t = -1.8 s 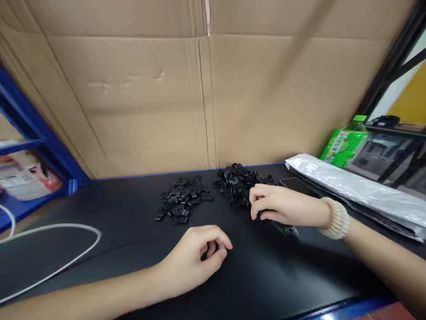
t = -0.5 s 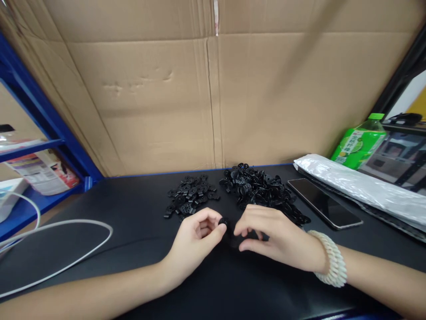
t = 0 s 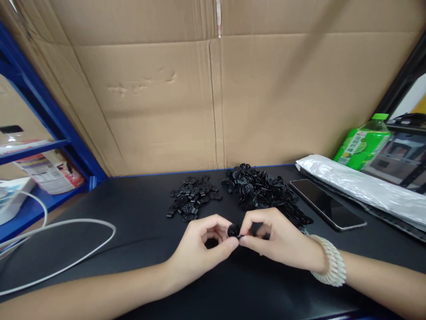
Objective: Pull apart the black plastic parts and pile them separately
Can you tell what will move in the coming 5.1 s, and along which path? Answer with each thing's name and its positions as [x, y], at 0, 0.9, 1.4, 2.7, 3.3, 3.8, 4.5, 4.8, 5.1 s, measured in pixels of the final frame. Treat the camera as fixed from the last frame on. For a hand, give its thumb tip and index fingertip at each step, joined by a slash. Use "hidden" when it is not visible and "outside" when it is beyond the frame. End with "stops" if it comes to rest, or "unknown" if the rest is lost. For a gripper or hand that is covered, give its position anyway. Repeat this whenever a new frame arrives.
left hand: [236, 240]/[235, 237] [234, 231]/[233, 246] [199, 179]/[199, 183] [228, 240]/[237, 239] [235, 227]/[232, 239] [236, 230]/[234, 239] stops
right hand: [238, 241]/[245, 242] [235, 231]/[245, 242] [235, 228]/[235, 239] [261, 193]/[257, 198] [237, 234]/[238, 232] [234, 228]/[242, 237] [235, 226]/[249, 241] stops

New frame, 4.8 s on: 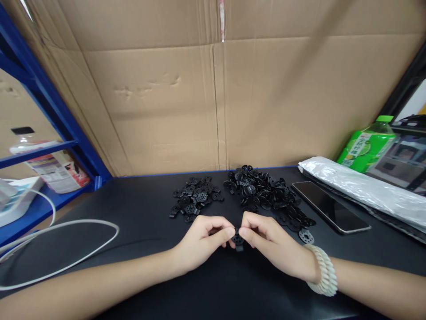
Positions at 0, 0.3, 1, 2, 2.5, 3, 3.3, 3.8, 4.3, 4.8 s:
black plastic clip: [238, 240] [238, 240] [195, 180] hidden hidden hidden hidden hidden hidden hidden
black plastic clip: hidden hidden hidden [250, 220] [244, 223] [237, 229] [240, 231] [241, 233] [241, 236] [239, 232]
left hand: [239, 231]/[239, 243] [240, 230]/[238, 242] [196, 178]/[198, 179] [250, 248]/[264, 230] [236, 225]/[239, 227] [228, 221]/[236, 228] [233, 224]/[240, 230] [235, 222]/[237, 217] [245, 224]/[237, 238] [239, 218]/[234, 232]
right hand: [238, 227]/[252, 242] [237, 228]/[251, 242] [238, 233]/[242, 250] [237, 305]/[239, 304] [240, 273]/[242, 285] [245, 222]/[241, 235] [244, 218]/[247, 234] [239, 225]/[249, 236] [238, 222]/[252, 237] [239, 216]/[247, 235]

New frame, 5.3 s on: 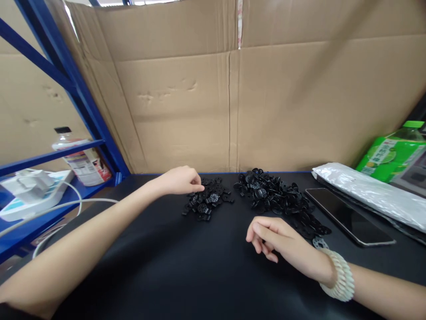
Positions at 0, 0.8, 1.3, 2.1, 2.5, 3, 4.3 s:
black plastic clip: hidden hidden hidden [250, 229] [255, 231] [255, 237] hidden
left hand: [204, 188]/[197, 193] [245, 236]/[249, 243] [245, 235]/[249, 243] [253, 234]/[251, 236] [251, 223]/[253, 241] [252, 229]/[249, 245] [249, 250]/[258, 249]
right hand: [249, 224]/[251, 244] [316, 203]/[321, 207] [318, 200]/[330, 207] [250, 259]/[249, 224] [254, 223]/[261, 233] [251, 226]/[263, 238] [283, 193]/[280, 201]

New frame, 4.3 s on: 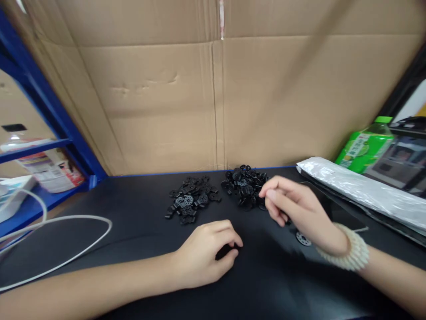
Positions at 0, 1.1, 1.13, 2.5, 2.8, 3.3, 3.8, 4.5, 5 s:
round perforated black plastic part: [304, 237] [266, 219] [261, 224] [236, 241] [186, 187] hidden hidden hidden hidden
left hand: [234, 251]/[244, 250] [241, 254]/[250, 232] [243, 257]/[249, 229] [239, 235]/[241, 230] [186, 186]/[194, 187] [198, 197]/[206, 194] [232, 252]/[241, 251] [241, 256]/[239, 225] [242, 241]/[238, 232]
right hand: [266, 191]/[264, 200] [267, 216]/[279, 223] [262, 220]/[274, 227] [239, 229]/[249, 253] [241, 228]/[245, 253] [238, 237]/[246, 261] [257, 203]/[249, 199] [239, 232]/[240, 229] [243, 225]/[243, 231]

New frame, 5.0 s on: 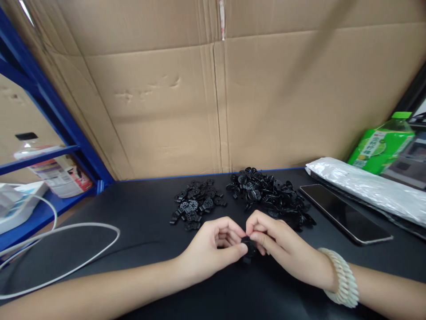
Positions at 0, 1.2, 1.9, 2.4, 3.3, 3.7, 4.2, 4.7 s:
black plastic clip: [248, 247] [192, 179] hidden hidden hidden hidden hidden hidden
black plastic clip: hidden hidden hidden hidden [246, 235] [242, 240] [244, 245] [245, 242]
left hand: [250, 251]/[246, 240] [197, 179]/[197, 178] [240, 255]/[249, 256] [238, 250]/[247, 255] [251, 245]/[244, 253] [240, 232]/[233, 258] [242, 236]/[237, 264] [244, 237]/[243, 245]
right hand: [250, 234]/[251, 239] [250, 225]/[251, 247] [270, 198]/[267, 203] [301, 206]/[291, 214] [252, 229]/[251, 236] [244, 231]/[253, 242] [244, 236]/[254, 251] [245, 235]/[257, 251]

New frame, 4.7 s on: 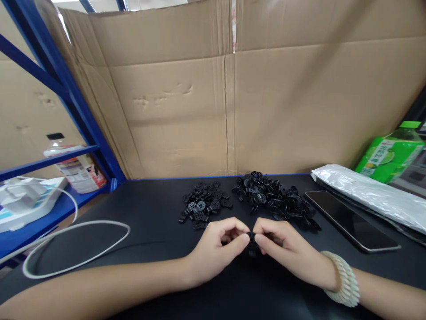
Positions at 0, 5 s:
left hand: [251, 237]/[250, 244] outside
right hand: [252, 235]/[263, 250] [254, 203]/[255, 198]

